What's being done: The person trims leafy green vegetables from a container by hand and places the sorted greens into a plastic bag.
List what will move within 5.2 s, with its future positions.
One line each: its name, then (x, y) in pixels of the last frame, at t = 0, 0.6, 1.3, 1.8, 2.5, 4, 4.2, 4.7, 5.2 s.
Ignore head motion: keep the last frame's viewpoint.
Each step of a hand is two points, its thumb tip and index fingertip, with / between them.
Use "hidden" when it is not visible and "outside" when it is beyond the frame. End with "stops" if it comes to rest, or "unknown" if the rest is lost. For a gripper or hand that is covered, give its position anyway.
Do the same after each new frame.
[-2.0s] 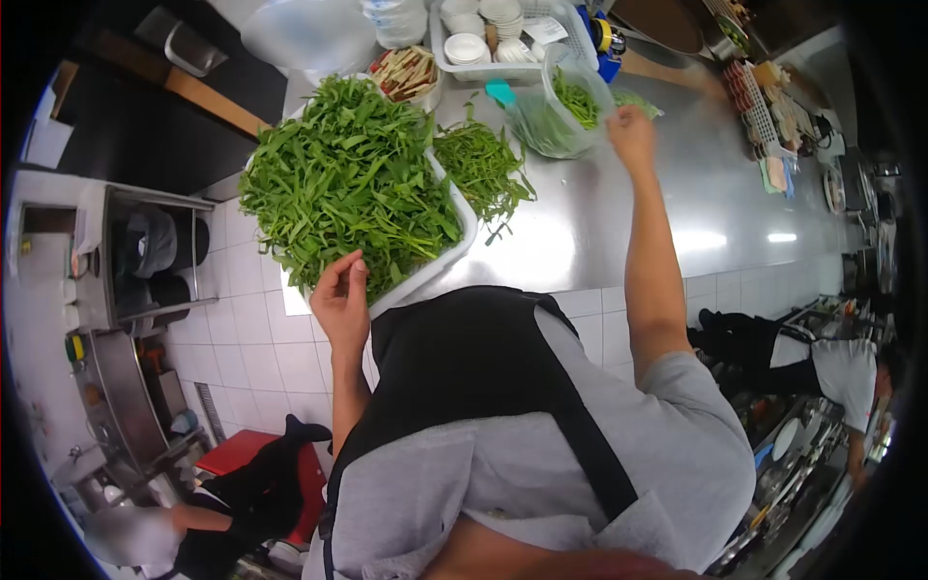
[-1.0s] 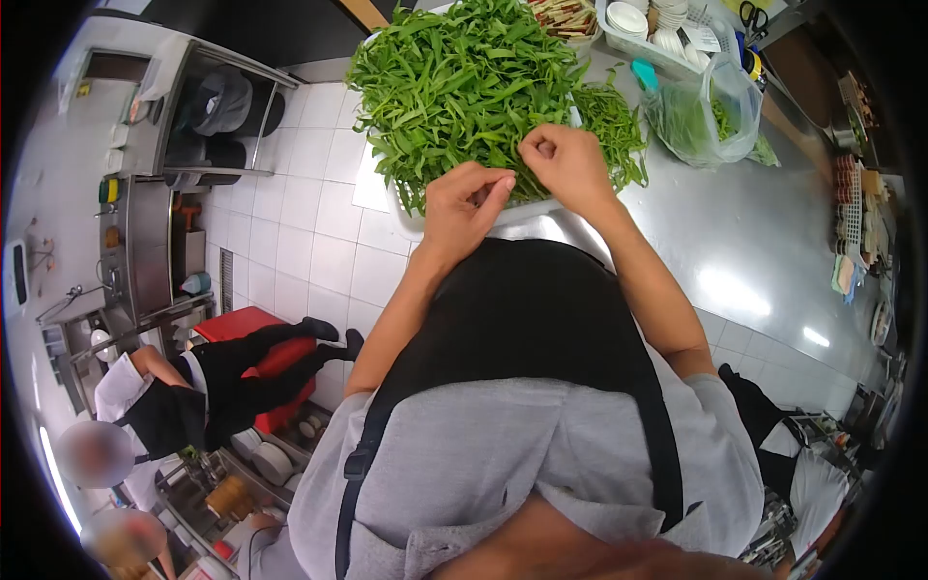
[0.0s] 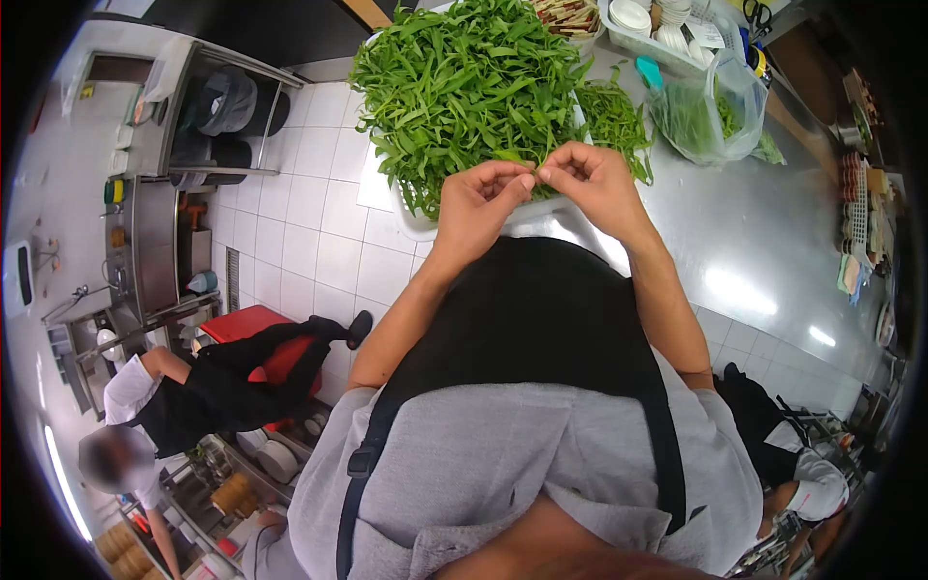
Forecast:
small green leaf sprig: (528, 165) (707, 124) hidden hidden hidden hidden hidden hidden hidden
leafy water spinach stalk: hidden hidden hidden (523, 136) (552, 116) (562, 130) (555, 136) (584, 137) (674, 111)
left hand: (528, 179)/(530, 175) (557, 172)/(556, 175) (549, 49)/(548, 44) (523, 180)/(531, 173) (519, 119)/(523, 111) (531, 125)/(527, 112) (519, 122)/(518, 112) (514, 134)/(512, 110) (590, 178)/(596, 158)
right hand: (544, 171)/(545, 174) (698, 127)/(695, 122) (588, 167)/(586, 159) (547, 146)/(556, 147) (594, 106)/(589, 99) (589, 138)/(570, 133) (588, 150)/(566, 145) (619, 158)/(607, 161) (668, 133)/(660, 126)

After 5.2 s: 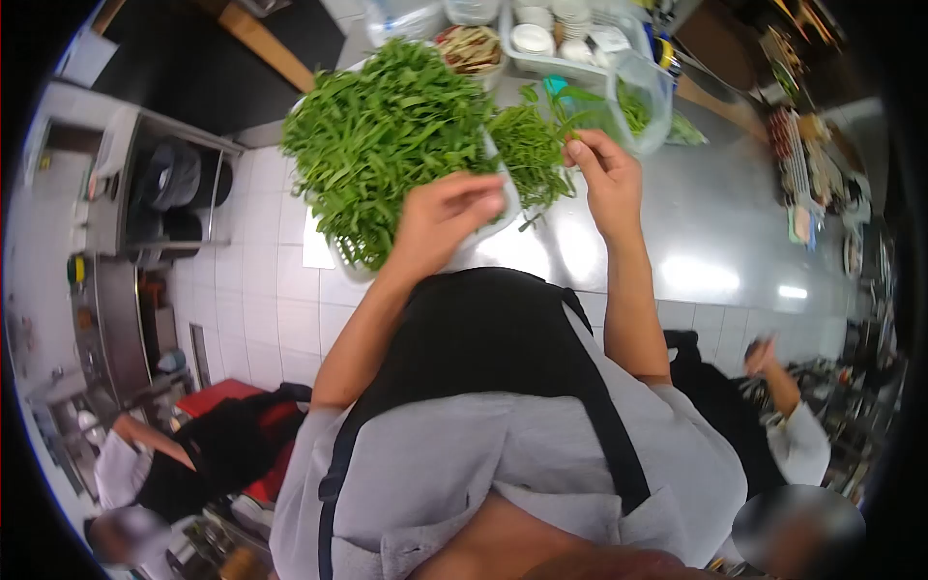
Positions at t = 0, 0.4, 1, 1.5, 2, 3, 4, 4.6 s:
leafy water spinach stalk: (571, 122) (486, 140) (463, 141) (662, 90) (629, 101) hidden hidden hidden
leafy water spinach stalk: hidden hidden hidden hidden hidden hidden (421, 214) (443, 205)
left hand: (499, 204)/(503, 183) (510, 156)/(514, 146) (493, 153)/(494, 149) (582, 115)/(566, 96) (610, 77)/(618, 72) (423, 238)/(423, 231) (395, 211)/(392, 201) (408, 217)/(409, 211)
right hand: (569, 144)/(561, 140) (524, 165)/(520, 155) (544, 149)/(551, 140) (635, 109)/(633, 98) (639, 109)/(640, 108) (454, 205)/(456, 206) (444, 196)/(442, 198) (471, 175)/(460, 175)

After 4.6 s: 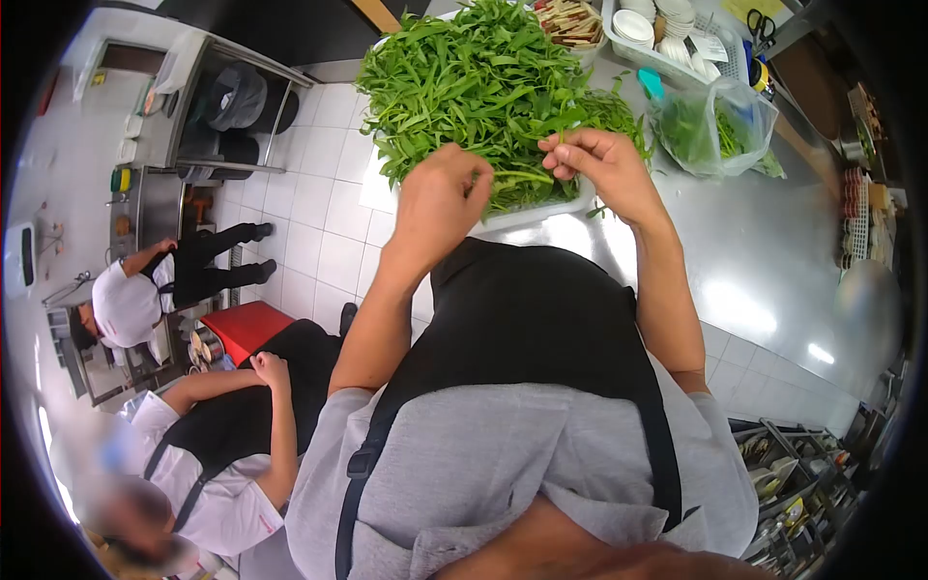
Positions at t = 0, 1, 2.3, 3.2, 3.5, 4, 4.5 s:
leafy water spinach stalk: (522, 174) (581, 135) (607, 121) (552, 112) (566, 117) (579, 119) (591, 126)
left hand: (483, 178)/(485, 172) (553, 152)/(567, 142) (573, 99)/(573, 107) (534, 90)/(538, 91) (565, 113)/(561, 102) (599, 127)/(585, 107) (611, 132)/(600, 116)
right hand: (557, 149)/(544, 147) (594, 163)/(586, 155) (631, 148)/(633, 144) (649, 155)/(641, 120) (651, 151)/(641, 117) (636, 152)/(630, 140) (611, 160)/(606, 152)

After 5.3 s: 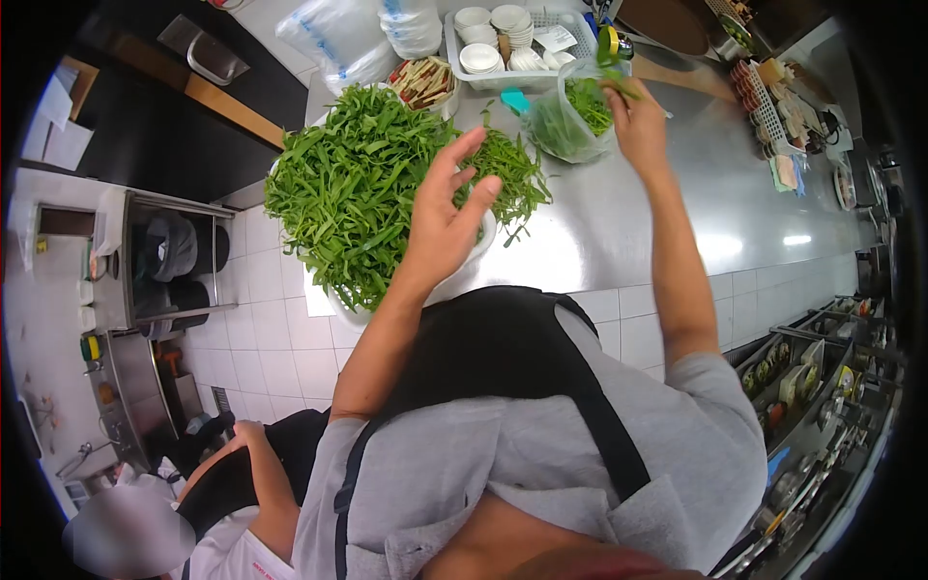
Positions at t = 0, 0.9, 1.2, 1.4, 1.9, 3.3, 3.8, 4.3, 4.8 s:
left hand: (495, 183)/(478, 135) (371, 273)/(374, 273) (383, 270)/(384, 274) (382, 273)/(382, 276) (438, 261)/(430, 262) (430, 231)/(411, 240) (434, 241)/(420, 247) (461, 229)/(436, 228) (393, 205)/(384, 199)
right hand: (613, 98)/(610, 82) (448, 233)/(451, 226) (459, 221)/(450, 192) (458, 214)/(446, 189) (506, 214)/(504, 199) (591, 266)/(593, 269) (577, 259)/(576, 259) (564, 255)/(570, 256) (490, 247)/(484, 223)

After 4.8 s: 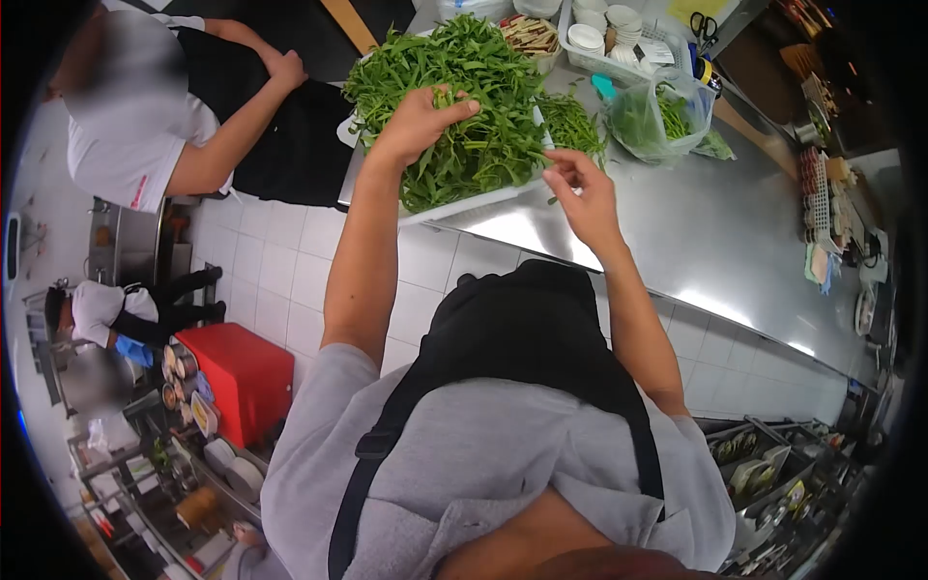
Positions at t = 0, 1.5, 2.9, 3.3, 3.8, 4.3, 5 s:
small bunch of green stems and leaves: hidden (630, 177) (631, 179) (623, 185) (628, 189) (628, 193) (600, 168)
left hand: (477, 107)/(468, 102) (610, 133)/(603, 121) (593, 108)/(596, 84) (615, 121)/(620, 130) (623, 199)/(619, 184) (617, 195)/(612, 192) (598, 126)/(595, 131)
right hand: (547, 176)/(549, 156) (631, 186)/(627, 170) (641, 156)/(639, 154) (636, 198)/(638, 190) (641, 199)/(643, 193) (648, 200)/(647, 197) (621, 178)/(625, 176)

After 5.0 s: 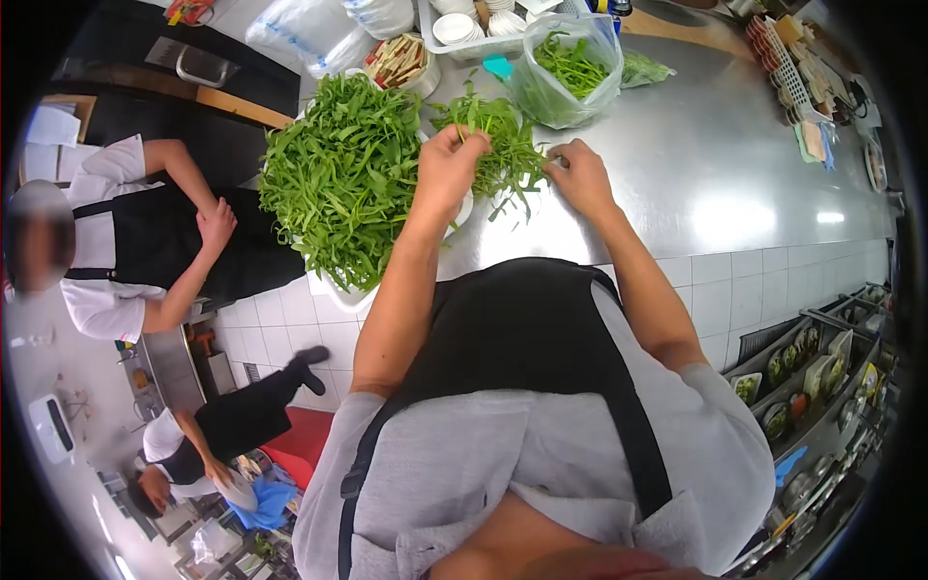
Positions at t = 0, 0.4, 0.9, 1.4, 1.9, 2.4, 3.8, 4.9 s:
thin leafy green sprig: (470, 136) (539, 164) (535, 163) (519, 167) (517, 155) (570, 161) hidden hidden
left hand: (486, 137)/(486, 142) (522, 149)/(521, 157) (523, 159)/(528, 161) (506, 144)/(511, 143) (481, 128)/(480, 123) (554, 168)/(554, 155) (440, 376)/(501, 359) (375, 269)/(375, 265)
right hand: (552, 163)/(556, 159) (571, 160)/(572, 157) (566, 158)/(564, 148) (534, 163)/(528, 157) (544, 177)/(546, 178) (566, 148)/(552, 138) (537, 180)/(528, 165) (404, 227)/(406, 217)

